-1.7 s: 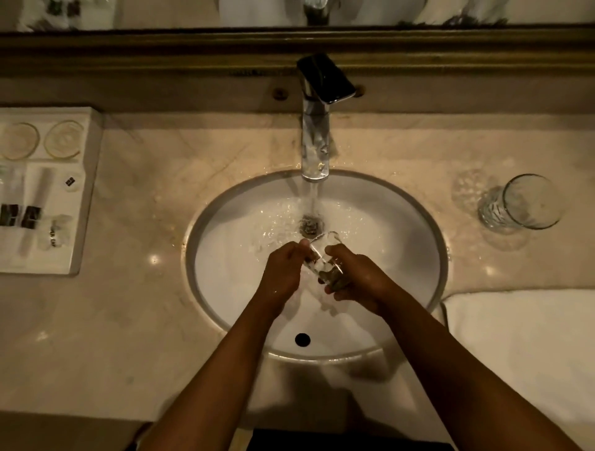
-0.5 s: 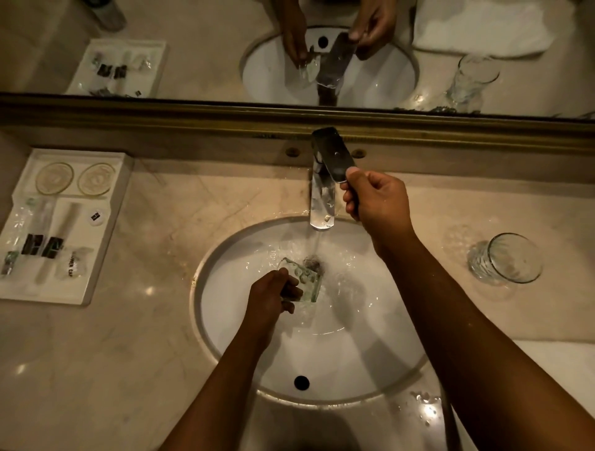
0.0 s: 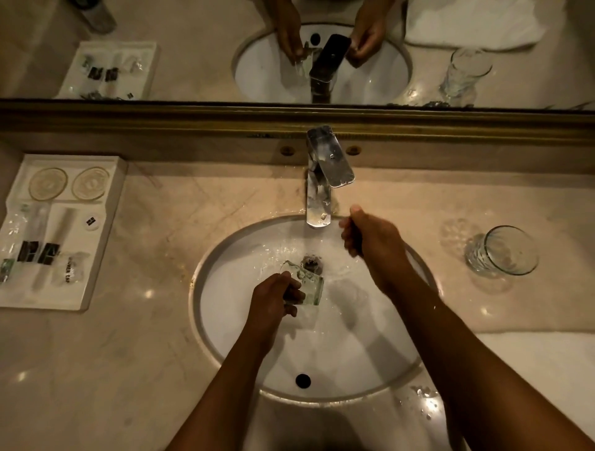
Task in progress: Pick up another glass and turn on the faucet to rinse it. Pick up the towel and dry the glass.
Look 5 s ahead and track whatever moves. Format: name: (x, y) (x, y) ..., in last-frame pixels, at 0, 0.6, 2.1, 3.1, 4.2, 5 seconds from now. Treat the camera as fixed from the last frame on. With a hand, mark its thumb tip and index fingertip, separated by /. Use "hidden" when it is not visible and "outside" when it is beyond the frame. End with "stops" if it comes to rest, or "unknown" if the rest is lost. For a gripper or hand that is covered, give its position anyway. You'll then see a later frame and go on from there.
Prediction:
green-tinted drinking glass: (304, 284) (340, 301) outside outside (551, 446) (555, 435)
white towel: (547, 374) (547, 374) outside outside outside outside
left hand: (287, 277)/(299, 290) (337, 294)/(343, 305) (516, 418)/(524, 446) outside (549, 445)/(558, 448) (568, 448)/outside
right hand: (353, 215)/(338, 233) (353, 293)/(346, 293) outside outside/(589, 367) outside/(558, 388) outside/(567, 375)

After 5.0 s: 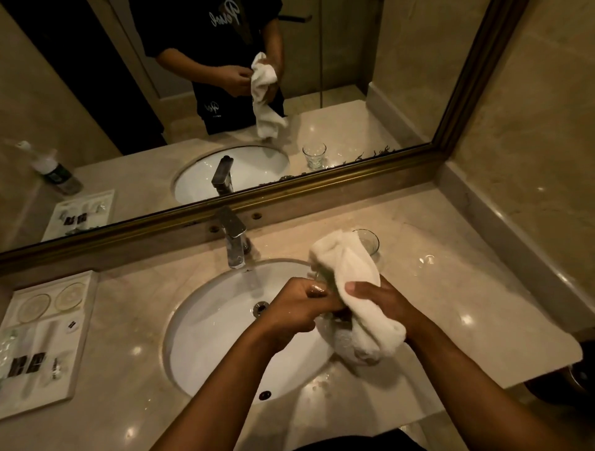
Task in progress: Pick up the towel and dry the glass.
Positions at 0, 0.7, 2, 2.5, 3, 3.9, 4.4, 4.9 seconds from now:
green-tinted drinking glass: (331, 303) (341, 290) (346, 272) (340, 293) (321, 291) (333, 312) (340, 305) (318, 292)
white towel: (358, 299) (358, 329) hidden hidden (360, 318) (372, 368) (370, 357) (347, 352)
left hand: (341, 308)/(345, 308) (345, 313)/(350, 304) (359, 297)/(361, 299) (345, 257)/(330, 264) (332, 257)/(335, 273) (334, 277)/(333, 299) (334, 272)/(335, 288) (302, 263)/(308, 269)
right hand: (343, 291)/(331, 275) (350, 267)/(343, 269) unknown

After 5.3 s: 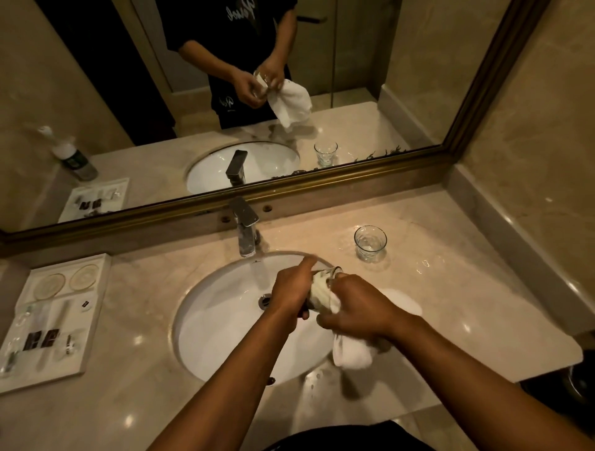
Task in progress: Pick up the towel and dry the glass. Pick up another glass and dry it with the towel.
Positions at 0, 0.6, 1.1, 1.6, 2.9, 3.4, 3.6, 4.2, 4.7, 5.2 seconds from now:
green-tinted drinking glass: (322, 289) (324, 270) (323, 280) (313, 270) (315, 294) (312, 286) (315, 291) (396, 283) (433, 242) (436, 236)
white towel: (355, 342) (348, 327) (352, 329) (340, 330) (387, 258) (344, 322) (341, 331) (426, 323) (472, 307) (480, 303)
left hand: (314, 259)/(319, 280) (310, 240)/(315, 246) (320, 249)/(323, 258) (296, 246)/(300, 250) (322, 283)/(330, 295) (281, 261)/(318, 273) (280, 268)/(316, 275) (403, 294)/(393, 264) (454, 257)/(423, 226) (452, 250)/(425, 224)
right hand: (321, 318)/(323, 304) (316, 304)/(308, 283) (322, 303)/(324, 294) (307, 307)/(299, 285) (341, 297)/(330, 296) (323, 299)/(337, 269) (324, 316)/(332, 283) (418, 287)/(419, 279) (493, 273)/(490, 268) (495, 271)/(490, 266)

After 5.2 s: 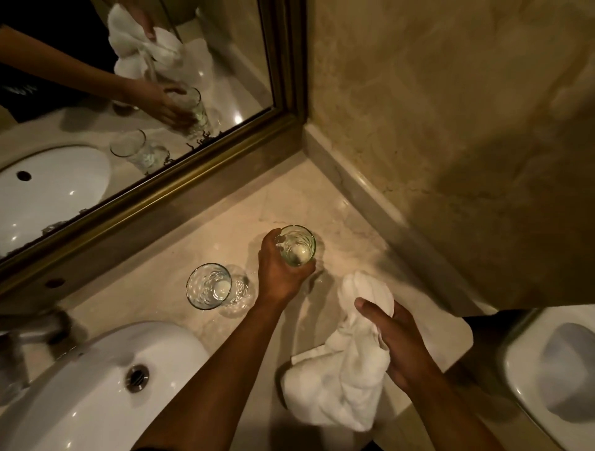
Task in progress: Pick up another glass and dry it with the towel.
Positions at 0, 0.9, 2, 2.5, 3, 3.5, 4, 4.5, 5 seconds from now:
clear drinking glass: (212, 286) (213, 285) (104, 432) outside outside outside outside outside outside
white towel: (344, 363) (326, 368) outside outside outside outside outside outside outside
left hand: (316, 264)/(281, 232) (235, 304)/(181, 264) (154, 446)/(92, 403) outside outside outside outside outside outside
right hand: (358, 304)/(354, 291) (332, 303)/(330, 293) outside/(118, 387) outside outside outside outside outside outside

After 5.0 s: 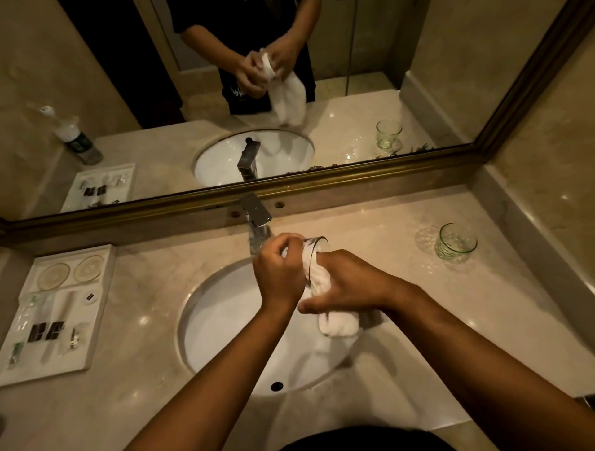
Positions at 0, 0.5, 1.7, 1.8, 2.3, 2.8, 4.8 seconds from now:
clear drinking glass: (311, 258) (305, 310) (315, 277) (319, 270) (302, 294) (296, 281) (354, 292)
white towel: (335, 314) (375, 306) (340, 324) (336, 334) (385, 265) (331, 284) (363, 328)
left hand: (294, 237)/(306, 245) (320, 274)/(312, 315) (311, 252)/(314, 259) (319, 261)/(319, 252) (306, 276)/(314, 292) (284, 259)/(309, 265) (345, 302)/(345, 289)
right hand: (300, 308)/(307, 285) (324, 331)/(314, 317) (319, 305)/(317, 295) (319, 297)/(312, 285) (323, 321)/(307, 301) (304, 294)/(322, 258) (370, 246)/(340, 238)

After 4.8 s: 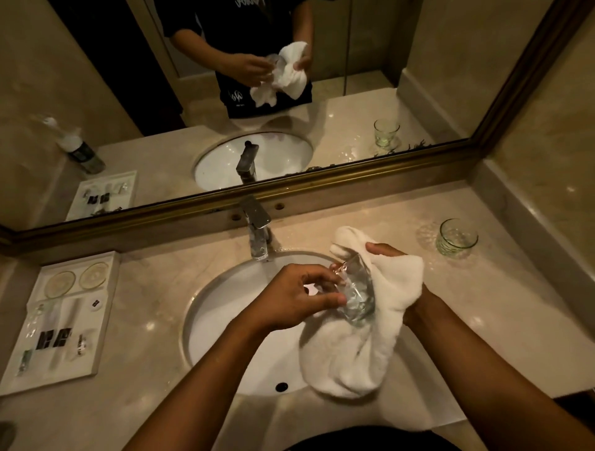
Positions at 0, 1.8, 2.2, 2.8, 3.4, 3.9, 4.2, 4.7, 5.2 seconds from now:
clear drinking glass: (353, 290) (352, 291) (380, 246) (366, 257) (361, 263) (388, 256) (403, 245) (408, 241) (409, 243)
white towel: (363, 325) (391, 280) (394, 280) (397, 281) (386, 300) (424, 288) (461, 303) (479, 304) (479, 309)
left hand: (343, 301)/(343, 288) (358, 294)/(361, 290) (391, 265)/(387, 261) (372, 279)/(373, 278) (361, 239)/(342, 244) (398, 262)/(374, 243) (413, 270)/(390, 231) (420, 260)/(398, 230) (422, 260)/(397, 232)

